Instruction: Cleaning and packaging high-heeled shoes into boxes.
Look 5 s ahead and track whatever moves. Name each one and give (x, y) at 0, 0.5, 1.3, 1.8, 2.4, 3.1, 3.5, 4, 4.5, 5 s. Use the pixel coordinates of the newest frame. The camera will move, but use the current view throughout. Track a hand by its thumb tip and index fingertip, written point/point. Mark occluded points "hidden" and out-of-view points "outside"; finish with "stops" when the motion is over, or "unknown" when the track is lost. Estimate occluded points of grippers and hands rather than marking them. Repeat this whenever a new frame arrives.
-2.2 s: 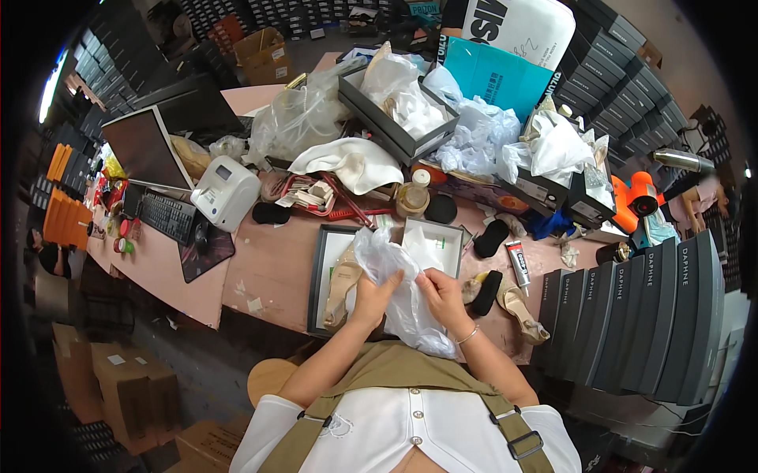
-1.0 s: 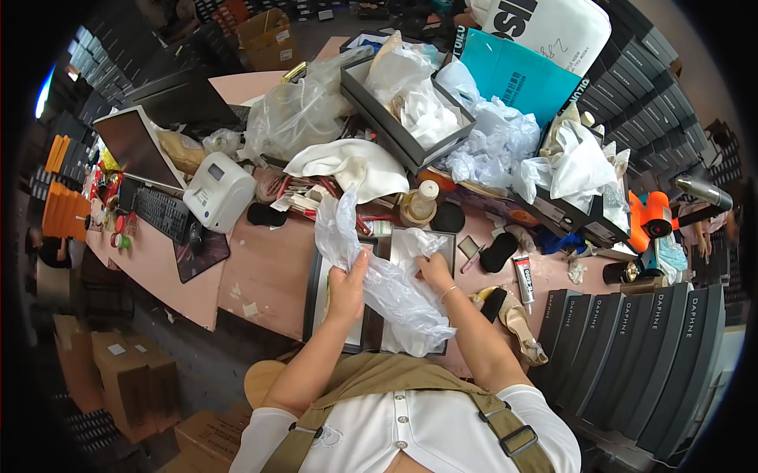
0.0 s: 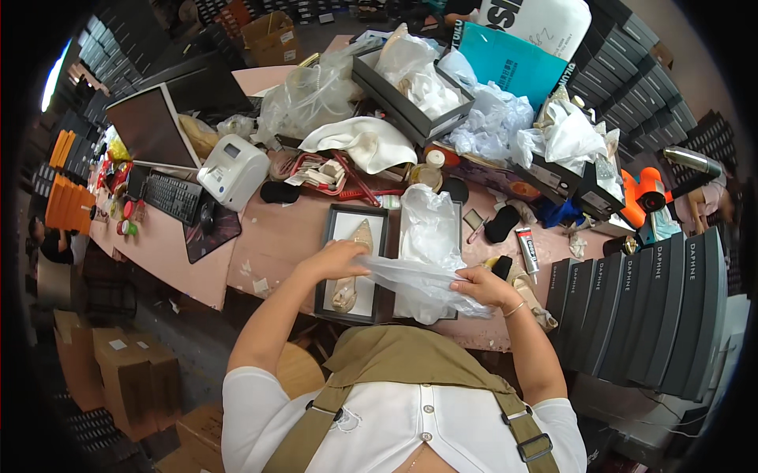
gold glitter high-heeled shoe: (351, 270) (351, 270) (351, 270) (351, 270) (352, 268) (405, 334) (405, 329) (388, 311) (384, 315) (427, 306)
translucent white wrapping sheet: (417, 283) (404, 269) (406, 278) (389, 284) (407, 251) (371, 279) (384, 275) (372, 288) (358, 284) (398, 305)
left hand: (358, 274)/(363, 258) (325, 240)/(327, 236) (330, 233)/(334, 230) (336, 250)/(338, 241) (347, 274)/(351, 274) (395, 294)/(406, 285) (400, 324)/(408, 293) (377, 305)/(379, 309) (383, 307)/(387, 300) (397, 292)/(407, 275)
right hand: (451, 287)/(451, 287) (482, 283)/(486, 282) (477, 297)/(488, 261) (418, 286)/(422, 275) (431, 263)/(430, 256) (415, 300)/(406, 286) (444, 302)/(444, 295) (479, 327)/(481, 321) (435, 289)/(426, 284) (461, 278)/(459, 279)

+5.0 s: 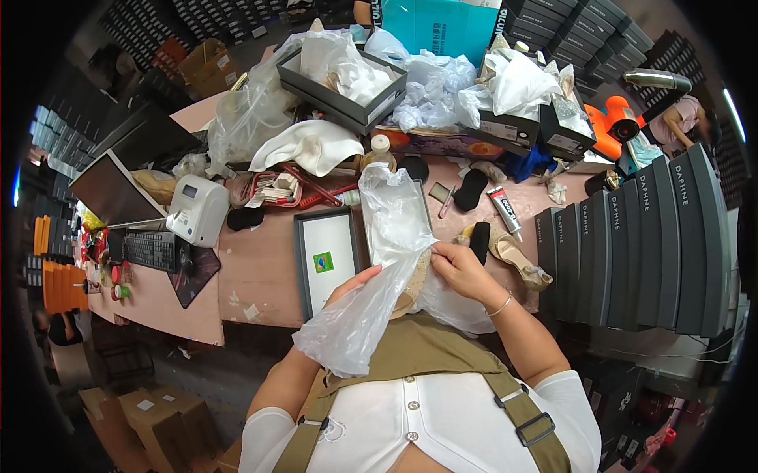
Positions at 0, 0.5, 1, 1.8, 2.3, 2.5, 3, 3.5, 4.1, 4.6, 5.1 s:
gold glitter high-heeled shoe: (403, 298) (357, 310) (376, 310) (376, 272) (390, 295) (390, 294) (389, 283) (386, 278) (334, 259) (339, 268) (339, 268)
translucent white wrapping sheet: (377, 302) (386, 283) (401, 287) (380, 235) (388, 259) (382, 241) (377, 226) (373, 229) (328, 226) stops
translucent white wrapping sheet: (394, 213) (394, 213) (394, 213) (394, 213) (394, 213) (394, 213) (394, 213) (394, 213) (394, 213) (392, 246) (404, 273)
left hand: (371, 289)/(380, 269) (365, 287)/(368, 254) (384, 296)/(385, 266) (365, 251)/(353, 223) (377, 257)/(364, 222) (376, 253)/(364, 219) (378, 250)/(363, 216) (371, 253)/(355, 227) (351, 245)/(329, 220) (365, 219)/(362, 209) (316, 277)/(315, 268)
right hand: (434, 260)/(432, 261) (403, 300)/(390, 289) (432, 256)/(435, 245) (389, 231)/(395, 231) (396, 296)/(389, 272) (386, 273)/(382, 261) (386, 244)/(388, 219) (393, 252)/(388, 222) (423, 249)/(417, 226) (410, 259)/(412, 216) (464, 242)/(465, 230)

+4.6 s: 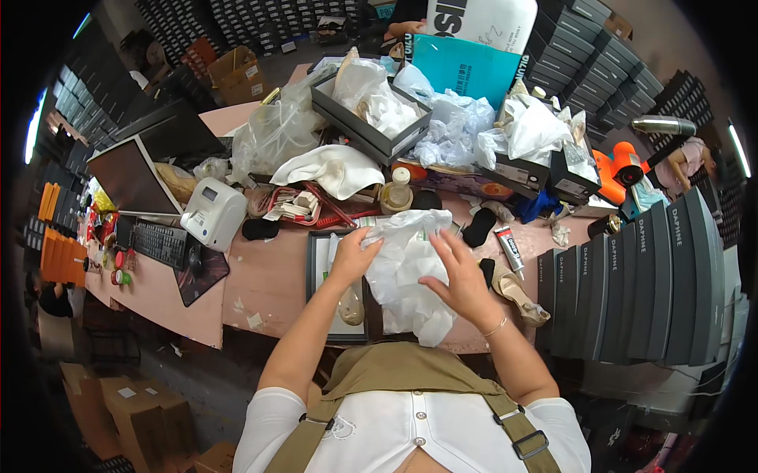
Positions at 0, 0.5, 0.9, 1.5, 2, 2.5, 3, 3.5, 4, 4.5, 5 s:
gold glitter high-heeled shoe: (515, 294) (515, 294) (515, 294) (515, 294) (515, 294) (515, 294) (515, 294) (515, 294) (508, 293) (401, 352) (390, 363)
translucent white wrapping sheet: (406, 272) (430, 299) (405, 292) (408, 300) (401, 313) (391, 303) (479, 312) (530, 323) (586, 329) (432, 247) (291, 305)
left hand: (381, 245)/(378, 235) (328, 295)/(327, 286) (322, 273)/(327, 274) (322, 288)/(327, 285) (325, 302)/(326, 295) (290, 279)/(312, 252) (381, 239)/(395, 234) (466, 238)/(472, 236) (512, 300)/(514, 302) (387, 340)/(423, 328) (357, 315)/(369, 314)
right hand: (421, 286)/(426, 246) (472, 275)/(473, 263) (474, 281)/(476, 272) (497, 286)/(498, 287) (484, 313)/(476, 298) (452, 330)/(457, 314) (510, 387)/(519, 379) (515, 349)/(511, 344) (568, 378)/(570, 369) (453, 280)/(430, 253) (375, 312)/(351, 291)

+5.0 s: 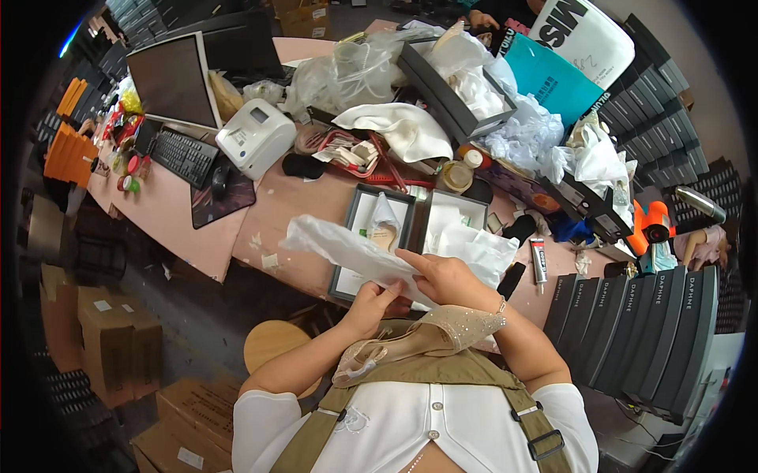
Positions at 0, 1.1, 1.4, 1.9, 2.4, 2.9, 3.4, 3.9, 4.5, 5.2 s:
gold glitter high-heeled shoe: (417, 338) (437, 328) (427, 322) (432, 317) (438, 321) (410, 325) (429, 322) (436, 321) (426, 320) (420, 295)
translucent white wrapping sheet: (358, 254) (421, 275) (401, 273) (426, 263) (442, 269) (446, 304) (454, 310) (463, 311) (458, 313) (456, 284)
left hand: (398, 281)/(407, 283) (428, 322)/(446, 297) (424, 311)/(428, 301) (427, 305)/(435, 277) (428, 305)/(442, 288) (424, 301)/(434, 274) (438, 315)/(448, 283) (439, 317)/(450, 282) (434, 308)/(449, 283) (433, 275)/(436, 252)
right hand: (422, 283)/(403, 255) (483, 310)/(470, 290) (476, 315)/(472, 292) (488, 294)/(481, 291) (502, 303)/(497, 295) (458, 337)/(455, 331) (487, 319)/(491, 311) (501, 298)/(497, 295) (488, 304)/(483, 296) (486, 274)/(484, 278)

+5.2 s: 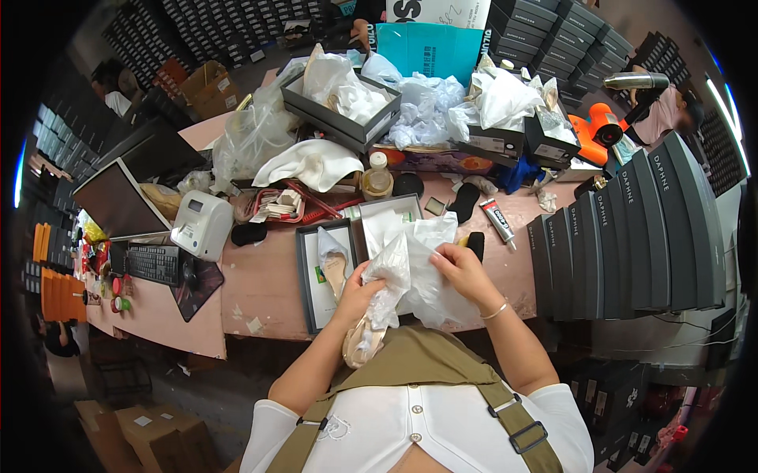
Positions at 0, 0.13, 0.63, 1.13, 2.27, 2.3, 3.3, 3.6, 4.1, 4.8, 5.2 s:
gold glitter high-heeled shoe: (334, 266) (334, 266) (334, 266) (334, 266) (335, 257) (340, 262) (384, 284) (389, 281) (362, 266) (372, 264) (362, 277)
gold glitter high-heeled shoe: (375, 305) (387, 298) (396, 290) (400, 288) (401, 276) (403, 277) (417, 267) (424, 263) (405, 262) (397, 225) (397, 225)
translucent white wrapping sheet: (329, 244) (329, 244) (329, 244) (329, 244) (331, 241) (334, 240) (380, 338) (384, 334) (357, 318) (373, 305) (360, 317)
translucent white wrapping sheet: (409, 281) (401, 273) (388, 262) (378, 243) (394, 233) (398, 233) (413, 322) (418, 318) (400, 312) (398, 294) (398, 294)
black oval polishing sponge: (475, 246) (475, 246) (475, 246) (475, 246) (475, 246) (475, 246) (475, 246) (475, 246) (475, 246) (381, 231) (370, 254)
left hand: (386, 282)/(382, 260) (386, 268)/(374, 244) (386, 264)/(376, 238) (383, 263)/(366, 236) (343, 279)/(345, 255) (334, 283)/(341, 261) (359, 253)/(392, 269) (361, 264)/(397, 275) (343, 249)/(367, 264) (380, 270)/(380, 262) (369, 283)/(371, 271)
right hand: (430, 261)/(432, 265) (396, 253)/(399, 254) (402, 299)/(396, 282) (391, 256)/(389, 235) (408, 288)/(391, 274) (407, 289)/(392, 276) (436, 248)/(401, 259) (443, 266)/(409, 273) (415, 251)/(400, 261) (413, 243)/(398, 218) (399, 262)/(377, 248)

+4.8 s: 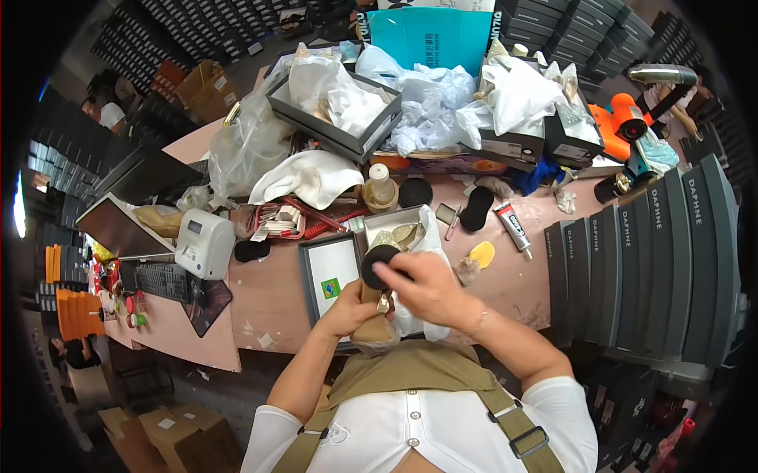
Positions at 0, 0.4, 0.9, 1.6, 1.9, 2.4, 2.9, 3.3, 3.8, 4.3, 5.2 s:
gold glitter high-heeled shoe: (374, 305) (365, 317) (345, 312) (337, 279) (334, 269) stops
gold glitter high-heeled shoe: (406, 239) (406, 239) (406, 239) (398, 261) (395, 279) (382, 318) (370, 316) (377, 315) (427, 327) (527, 314) (508, 337)
translucent white wrapping sheet: (377, 344) (363, 360) (343, 364) (352, 317) (351, 323) hidden hidden hidden hidden hidden hidden
translucent white wrapping sheet: (410, 320) (410, 320) (410, 320) (405, 330) (402, 334) (369, 370) (349, 367) (367, 366) (446, 323) (515, 275) (505, 276)
white fabric dust bag: (432, 251) (432, 251) (432, 251) (432, 251) (432, 251) (432, 251) (432, 251) (432, 251) (432, 251) (432, 251) (415, 208)
black oval polishing sponge: (384, 267) (371, 297) (400, 257) (400, 312) (425, 313) (396, 285) (421, 273) (392, 289) (504, 246) stops
left hand: (386, 300)/(387, 289) (374, 316)/(376, 302) (359, 318)/(359, 306) (358, 275)/(353, 266) (367, 254)/(390, 261) (395, 317)/(398, 294) (380, 331)/(378, 315) (383, 317)/(385, 299) (415, 349)/(413, 338) (411, 236)/(408, 234) (409, 247)/(403, 244)
right hand: (419, 275)/(402, 253) (403, 302)/(378, 292) (414, 269)/(388, 256) (398, 304)/(394, 298) (416, 304)/(406, 307) (415, 297)/(397, 284) (430, 293)/(411, 285) (413, 310)/(394, 292) (483, 276)/(477, 251) (562, 358)/(525, 329) (552, 385)/(500, 351)

